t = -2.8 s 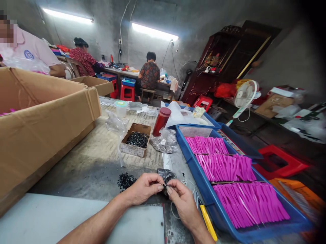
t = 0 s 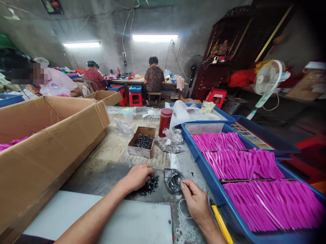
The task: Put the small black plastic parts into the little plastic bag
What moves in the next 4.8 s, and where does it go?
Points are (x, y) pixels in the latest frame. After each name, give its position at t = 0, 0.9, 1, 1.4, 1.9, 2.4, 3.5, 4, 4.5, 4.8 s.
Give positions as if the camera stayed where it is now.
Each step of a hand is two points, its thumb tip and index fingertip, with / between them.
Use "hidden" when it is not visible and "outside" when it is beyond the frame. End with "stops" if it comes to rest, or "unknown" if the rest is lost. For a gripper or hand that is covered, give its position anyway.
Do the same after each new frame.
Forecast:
small black plastic part: hidden hidden hidden hidden (158, 175) (163, 179) (165, 181) stops
left hand: (148, 177)/(152, 179) (147, 176)/(147, 178) (146, 175)/(147, 179) (144, 173)/(147, 178) (156, 175)/(157, 179) (165, 180)/(161, 182) (165, 180)/(162, 183) stops
right hand: (182, 185)/(180, 186) (176, 181)/(172, 183) (176, 181)/(172, 184) (175, 182)/(172, 184) (177, 184)/(172, 184) (170, 187)/(168, 183) stops

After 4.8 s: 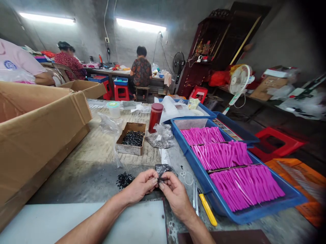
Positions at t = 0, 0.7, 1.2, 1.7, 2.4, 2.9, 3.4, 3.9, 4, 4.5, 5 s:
small black plastic part: (158, 180) (158, 180) (159, 181) (159, 182) (134, 141) hidden hidden hidden hidden hidden hidden
left hand: (160, 180)/(157, 183) (160, 179)/(156, 182) (159, 181)/(156, 184) (159, 183)/(157, 189) (134, 144)/(135, 147) (141, 170)/(143, 174) (141, 174)/(143, 179) (143, 177)/(145, 178) (141, 176)/(144, 178) (139, 165)/(141, 166) (138, 165)/(141, 163)
right hand: (161, 184)/(160, 181) (161, 184)/(160, 181) (161, 185)/(160, 181) (161, 185)/(159, 180) (171, 182)/(170, 176) (174, 185)/(173, 180) (173, 185)/(172, 181) (173, 186)/(171, 183) (173, 186)/(172, 184) (168, 179)/(164, 181) (167, 178)/(164, 181)

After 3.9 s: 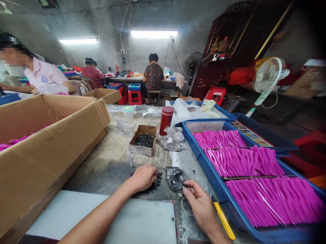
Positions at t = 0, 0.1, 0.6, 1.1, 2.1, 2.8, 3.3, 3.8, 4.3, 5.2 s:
small black plastic part: hidden hidden (152, 162) (151, 162) (162, 175) (163, 179) (164, 177) (168, 181) (168, 184) (167, 188)
left hand: (154, 177)/(156, 179) (152, 175)/(155, 178) (150, 165)/(152, 166) (149, 165)/(152, 163) (160, 179)/(165, 177) (161, 181)/(164, 183) (162, 179)/(163, 181) (165, 182)/(166, 186) (165, 184)/(167, 188) (165, 187)/(166, 193)
right hand: (184, 188)/(182, 185) (184, 188)/(182, 186) (179, 182)/(175, 183) (178, 181)/(175, 183) (179, 178)/(176, 180) (177, 177)/(176, 179) (173, 181)/(172, 177) (170, 185)/(170, 179) (170, 188)/(169, 183) (170, 189)/(168, 185)

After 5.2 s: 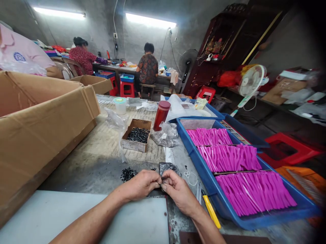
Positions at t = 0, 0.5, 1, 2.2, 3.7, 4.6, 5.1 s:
small black plastic part: (161, 184) (160, 183) (161, 183) (135, 132) hidden hidden hidden
small black plastic part: hidden hidden hidden hidden (159, 170) (163, 177) (163, 176)
left hand: (159, 184)/(160, 190) (158, 183)/(160, 189) (157, 182)/(160, 186) (135, 133)/(135, 135) (158, 172)/(157, 174) (162, 179)/(162, 179) (165, 178)/(162, 178)
right hand: (164, 185)/(162, 182) (162, 185)/(161, 180) (163, 183)/(162, 174) (173, 176)/(169, 178) (175, 174)/(170, 170) (170, 179)/(167, 174) (168, 175)/(165, 175)

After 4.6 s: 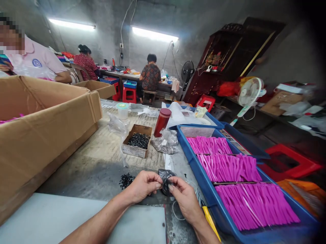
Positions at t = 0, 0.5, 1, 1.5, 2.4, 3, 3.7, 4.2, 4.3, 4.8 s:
small black plastic part: (162, 184) (163, 183) (162, 181) (163, 182) (163, 182) (163, 185) (163, 186) (143, 150) (138, 141) hidden
left hand: (161, 186)/(161, 186) (164, 185)/(162, 185) (163, 182)/(160, 182) (165, 184)/(162, 184) (165, 184)/(161, 185) (164, 187)/(161, 188) (164, 188)/(161, 190) (144, 153)/(143, 154) (137, 143)/(139, 144) (144, 173)/(146, 175)
right hand: (169, 186)/(167, 181) (168, 183)/(165, 182) (164, 185)/(163, 182) (165, 185)/(165, 181) (165, 187)/(165, 183) (165, 188)/(164, 184) (164, 188)/(163, 183) (174, 182)/(172, 177) stops

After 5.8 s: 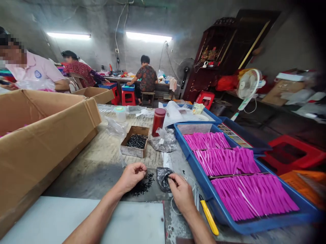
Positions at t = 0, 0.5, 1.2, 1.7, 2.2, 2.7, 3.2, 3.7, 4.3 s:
small black plastic part: (146, 171) (149, 171) (152, 179) (158, 183) (158, 184) stops
left hand: (146, 174)/(146, 175) (144, 173)/(150, 173) (148, 181)/(153, 181) (154, 184)/(157, 187) (154, 185)/(158, 189) stops
right hand: (171, 179)/(167, 179) (167, 181)/(163, 182) (169, 183)/(167, 186) (165, 187)/(164, 192) (160, 185)/(159, 188) (165, 181)/(165, 183) (163, 183)/(160, 181) (162, 186)/(160, 182) (162, 189)/(159, 183)

